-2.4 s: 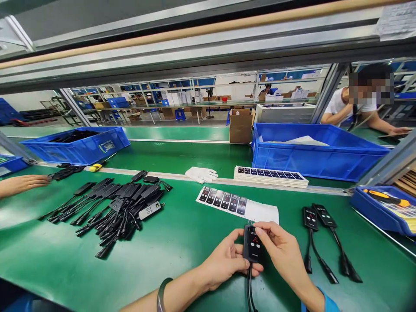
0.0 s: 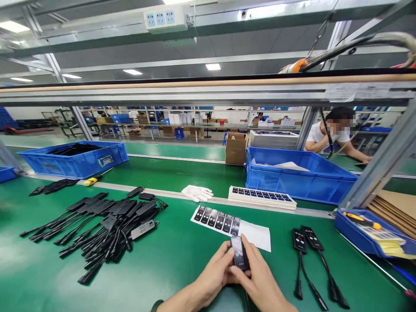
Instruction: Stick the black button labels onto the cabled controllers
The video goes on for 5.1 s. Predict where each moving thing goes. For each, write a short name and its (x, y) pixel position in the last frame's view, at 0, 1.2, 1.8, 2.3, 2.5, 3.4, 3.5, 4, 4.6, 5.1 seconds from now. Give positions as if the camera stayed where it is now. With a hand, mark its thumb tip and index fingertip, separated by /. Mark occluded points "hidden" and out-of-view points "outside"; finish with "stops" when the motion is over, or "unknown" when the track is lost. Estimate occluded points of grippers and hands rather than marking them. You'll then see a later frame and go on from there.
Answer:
black cabled controller: (239, 253) (308, 234) stops
black cabled controller: (142, 229) (142, 229) (142, 229) (154, 211) (183, 207) (244, 263) (245, 265) (246, 266) (246, 266) (241, 260)
black button label: (239, 252) (308, 234) stops
black button label: (235, 226) (235, 226) (244, 232) (254, 239) (254, 241) (245, 258) (245, 258) (244, 260) (246, 262) (240, 258)
white label backing sheet: (231, 226) (239, 239) (244, 239) (242, 235) stops
left hand: (238, 249)/(241, 248) (234, 267)/(235, 243) (206, 231)/(209, 216) (152, 216)/(150, 212) (189, 208)/(184, 205) (249, 286)/(243, 258) (250, 286)/(245, 259) (250, 280)/(245, 262) (252, 283)/(245, 261) (240, 259)/(241, 258)
right hand: (239, 260)/(238, 236) (268, 232)/(262, 227) unknown

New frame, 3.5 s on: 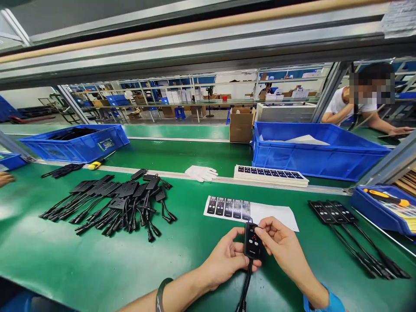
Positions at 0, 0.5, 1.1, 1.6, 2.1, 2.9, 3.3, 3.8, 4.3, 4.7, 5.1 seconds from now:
black cabled controller: (252, 242) (253, 244) (253, 244) (248, 238) (245, 239) (312, 210) stops
black cabled controller: hidden hidden hidden hidden hidden hidden hidden (164, 186) (172, 178) (224, 211) (248, 241)
black button label: (254, 240) (254, 242) (255, 243) (248, 238) (245, 238) (312, 210) stops
black button label: (246, 211) (246, 211) (246, 211) (246, 211) (246, 211) (246, 211) (256, 222) (257, 221) (259, 220) (261, 219) (255, 236)
white label backing sheet: (251, 213) (251, 213) (251, 213) (251, 213) (251, 213) (253, 216) (263, 226) (257, 220) stops
left hand: (258, 263)/(252, 236) (258, 258)/(252, 239) (260, 260)/(252, 238) (247, 238)/(248, 235) (249, 236)/(243, 235) (223, 227)/(228, 217) (229, 236)/(234, 224) (177, 194)/(175, 181) (173, 186)/(174, 176) (223, 209)/(224, 209) (256, 266)/(251, 234)
right hand: (255, 227)/(259, 232) (255, 229)/(259, 233) (254, 229)/(260, 233) (246, 242)/(246, 218) (249, 235)/(241, 217) (315, 214)/(307, 206) (259, 217)/(256, 214) unknown

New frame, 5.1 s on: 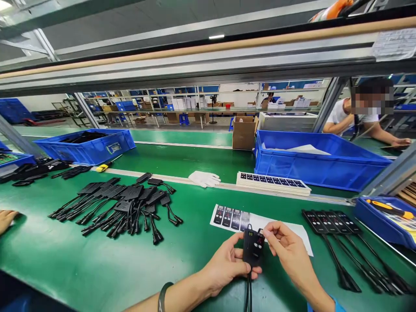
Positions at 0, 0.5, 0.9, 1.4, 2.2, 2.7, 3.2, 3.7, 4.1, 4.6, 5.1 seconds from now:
black cabled controller: (250, 248) (254, 251) (256, 251) (253, 253) (257, 254) (257, 253) (254, 250) (247, 245) (260, 226) (351, 221) (350, 223)
black button label: (257, 244) (262, 250) (258, 251) (265, 244) (258, 252) (259, 253) (254, 249) (247, 244) (260, 225) (351, 221) (350, 223)
left hand: (259, 273)/(253, 241) (261, 276)/(256, 244) (263, 278)/(258, 246) (260, 260)/(255, 250) (263, 273)/(258, 248) (265, 276)/(260, 249) (253, 255)/(255, 243) (251, 242)/(249, 239) (246, 240)/(248, 225) (240, 251)/(242, 233) (238, 249)/(243, 236)
right hand: (264, 230)/(264, 235) (263, 234)/(264, 240) (259, 235)/(261, 242) (269, 229)/(271, 235) (258, 237)/(260, 243) (258, 239)/(260, 244) (252, 243)/(252, 232) (252, 242)/(244, 226) (262, 235)/(260, 216) (356, 228)/(349, 216) (281, 216)/(274, 210)

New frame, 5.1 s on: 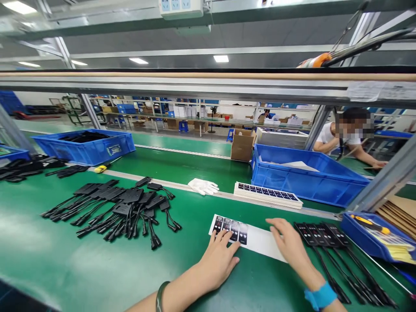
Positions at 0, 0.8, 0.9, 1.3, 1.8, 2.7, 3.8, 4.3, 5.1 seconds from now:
black cabled controller: (164, 205) (164, 205) (164, 205) (164, 205) (170, 208) (242, 252) (251, 258) stops
black button label: (242, 234) (245, 239) (246, 240) (249, 234) (256, 233) (253, 252) (253, 256) (262, 249) (253, 255)
white label backing sheet: (254, 238) (262, 248) (264, 249) (259, 240) (248, 226) stops
left hand: (235, 257)/(240, 244) (229, 250)/(237, 243) (229, 250)/(237, 243) (226, 243)/(234, 236) (177, 208)/(175, 205) (255, 274)/(251, 250) (256, 276)/(255, 251) (257, 281)/(255, 256) (257, 280)/(254, 255)
right hand: (276, 226)/(269, 220) (251, 233)/(250, 234) (251, 232)/(251, 232) (258, 231)/(259, 232) (268, 233)/(268, 231) (259, 241)/(260, 245) (255, 243)/(256, 249) (267, 235)/(268, 238) (255, 242)/(257, 248)

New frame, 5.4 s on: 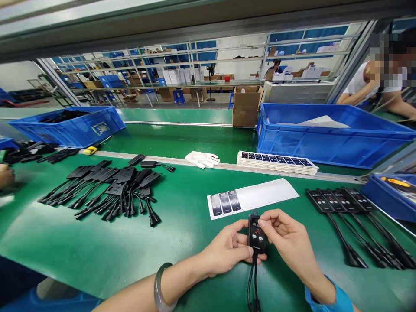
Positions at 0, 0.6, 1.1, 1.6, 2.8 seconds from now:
black cabled controller: (257, 235) (256, 235) (256, 234) (250, 227) (353, 200)
black button label: (258, 234) (258, 235) (256, 233) (250, 226) (353, 200)
left hand: (262, 251)/(259, 228) (265, 253)/(261, 229) (259, 244)/(258, 229) (248, 223)/(251, 222) (243, 242)/(251, 217)
right hand: (260, 220)/(261, 224) (259, 220)/(262, 223) (256, 220)/(256, 209) (246, 239)/(249, 203) (353, 205)/(346, 193)

